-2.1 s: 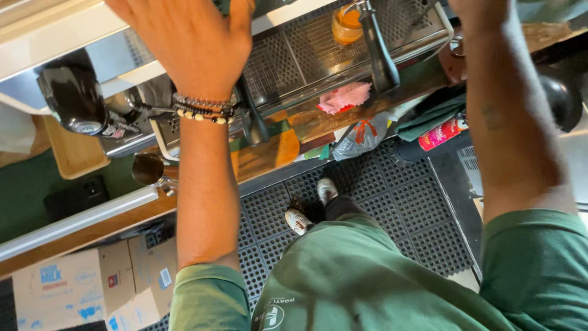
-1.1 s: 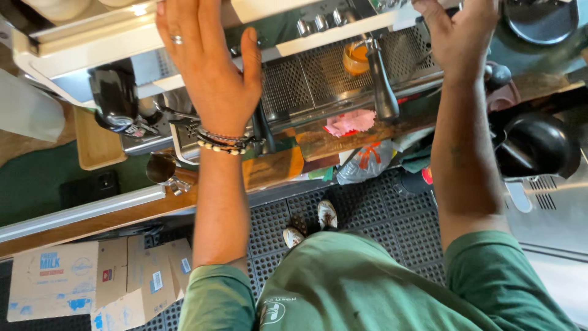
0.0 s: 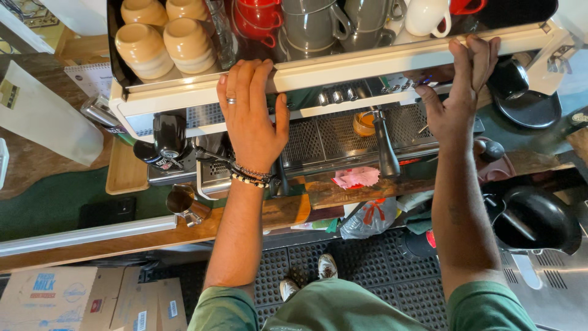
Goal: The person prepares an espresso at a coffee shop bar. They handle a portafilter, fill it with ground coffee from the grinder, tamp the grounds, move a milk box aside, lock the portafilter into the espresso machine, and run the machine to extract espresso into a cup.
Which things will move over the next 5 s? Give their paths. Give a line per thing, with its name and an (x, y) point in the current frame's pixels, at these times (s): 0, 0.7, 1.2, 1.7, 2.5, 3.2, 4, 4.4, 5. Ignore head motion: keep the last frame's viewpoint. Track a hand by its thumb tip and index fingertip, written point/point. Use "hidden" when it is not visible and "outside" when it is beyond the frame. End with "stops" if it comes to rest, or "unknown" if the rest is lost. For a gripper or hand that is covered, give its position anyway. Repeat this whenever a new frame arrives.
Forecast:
right hand: (414, 86)/(453, 48) (415, 87)/(455, 49) (421, 92)/(462, 54) (428, 98)/(460, 67) (429, 93)/(458, 68) (425, 91)/(452, 73) (426, 90)/(447, 74) (425, 92)/(451, 69) (431, 97)/(460, 70)

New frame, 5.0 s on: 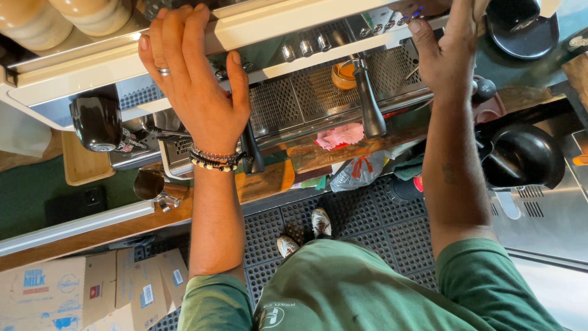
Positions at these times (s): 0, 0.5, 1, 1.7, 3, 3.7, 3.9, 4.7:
small glass cup: (344, 75) (344, 75) (344, 75) (363, 75) (255, 202) (135, 199) (142, 197) (123, 197)
small steel pitcher: (153, 187) (153, 187) (153, 187) (153, 187) (155, 187) (162, 193) (162, 193) (176, 190)
left hand: (236, 50)/(201, 11) (237, 49)/(203, 9) (235, 52)/(198, 14) (268, 96)/(248, 64) (185, 206)/(196, 207) (192, 211)/(205, 212) (191, 210)/(205, 211) (197, 208)/(205, 205)
right hand: (418, 30)/outside (405, 45)/(442, 5) (339, 92)/(360, 58) (345, 94)/(359, 63) (272, 210)/(278, 181) (186, 200)/(166, 170) (192, 191)/(163, 174) (171, 195)/(148, 172)

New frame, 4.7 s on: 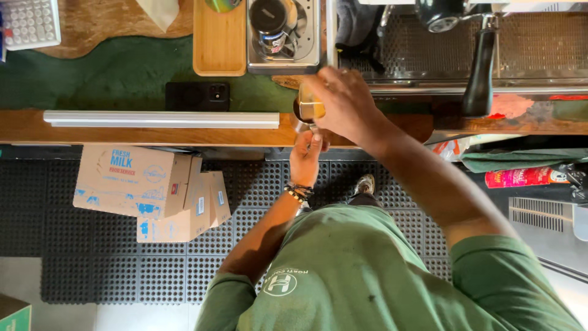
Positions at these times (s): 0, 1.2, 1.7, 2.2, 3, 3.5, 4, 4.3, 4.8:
small glass cup: (312, 99) (496, 52) (455, 54) (463, 58) (447, 53) (437, 50) stops
black-handled portafilter: (481, 63) (481, 63) (481, 63) (481, 63) (477, 54) (488, 113) (496, 191) (526, 205) (545, 196)
small steel pitcher: (305, 110) (281, 115) stops
left hand: (318, 136)/(321, 135) outside outside outside outside outside (484, 190)/(486, 189) (371, 195)/(369, 194) (438, 188)/(432, 187)
right hand: (315, 114)/(309, 80) (457, 67)/(486, 27) (421, 55)/(451, 19) (429, 67)/(455, 35) (509, 45)/(497, 36) (540, 114)/(547, 113) (534, 191)/(536, 198) (574, 212)/(569, 207) (575, 197)/outside

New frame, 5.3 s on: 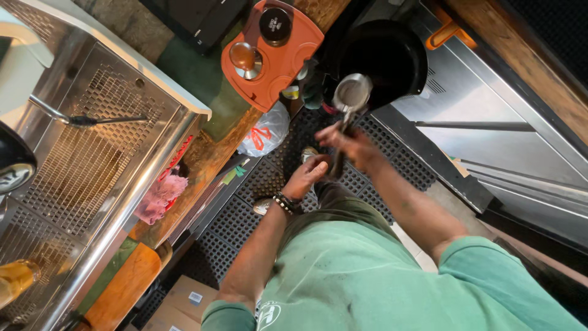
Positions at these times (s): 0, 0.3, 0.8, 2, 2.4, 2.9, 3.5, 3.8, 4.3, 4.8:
black-handled portafilter: (346, 118) (291, 168) (272, 206) (270, 173) (281, 164) (292, 186) (291, 161) (291, 164) (293, 152) (291, 148)
dark green cloth: (313, 90) (313, 90) (307, 134) (314, 147) (314, 131) (314, 162) (314, 137) (325, 136) (310, 153) (309, 143)
left hand: (326, 166)/(331, 163) (304, 194)/(298, 193) (290, 224)/(283, 225) (285, 193)/(281, 180) (292, 187)/(286, 184) (297, 200)/(295, 197) (300, 183)/(296, 176) (300, 187)/(300, 179) (301, 179)/(290, 172) (300, 174)/(285, 167)
right hand: (336, 135)/(329, 136) (299, 124)/(304, 108) (299, 164)/(302, 144) (335, 124)/(343, 121) (327, 127)/(327, 114) (313, 167)/(296, 162) (319, 132)/(315, 119) (309, 154)/(299, 146) (312, 142)/(306, 129) (317, 145)/(309, 131)

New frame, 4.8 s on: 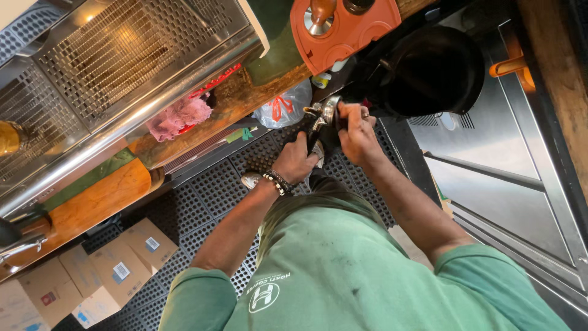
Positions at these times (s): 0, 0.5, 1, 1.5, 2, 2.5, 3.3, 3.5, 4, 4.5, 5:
black-handled portafilter: (317, 125) (314, 123) (290, 130) (192, 181) (89, 92) (93, 56) (81, 80) stops
dark green cloth: (336, 127) (330, 129) (326, 120) hidden hidden hidden (288, 123) stops
grey cloth: hidden hidden hidden outside outside outside outside outside outside (80, 259) (168, 33)
left hand: (314, 154)/(302, 143) (313, 151)/(301, 139) (291, 161)/(291, 158) (213, 194)/(216, 196) (126, 108)/(125, 116) (108, 54)/(105, 61) outside outside outside (111, 258)/(98, 262) (133, 152)/(103, 130)
right hand: (344, 131)/(344, 114) (342, 132)/(344, 120) (363, 119)/(366, 106) (167, 99)/(121, 53) (158, 94)/(117, 46) (229, 167)/(222, 163) (209, 187)/(204, 184) (197, 197)/(192, 193) (170, 216)/(162, 213) (119, 293)/(68, 259) (174, 66)/(167, 11)

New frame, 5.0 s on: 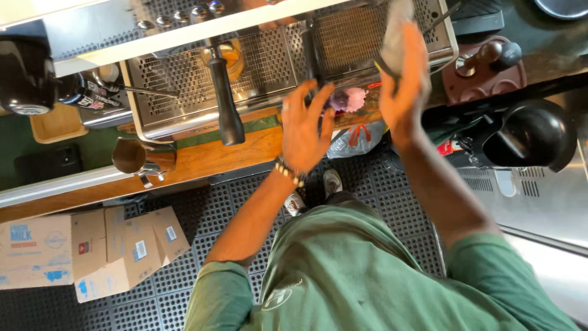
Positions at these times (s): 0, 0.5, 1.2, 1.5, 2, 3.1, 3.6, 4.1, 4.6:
grey cloth: (395, 41) (361, 25) (374, 75) (290, 163) (185, 77) (180, 64) stops
left hand: (329, 114)/(327, 89) (327, 98)/(323, 71) (332, 109)/(319, 88) (296, 173)/(309, 159) (187, 83)/(151, 80) (228, 147)/(226, 145) (215, 135)/(210, 135) (213, 135)/(202, 129) (212, 136)/(207, 137)
right hand: (390, 63)/(413, 26) (368, 33)/(353, 16) (392, 90)/(386, 70) (325, 191)/(302, 174) (282, 204)/(274, 196) (249, 154)/(253, 150) (240, 140)/(252, 143) stops

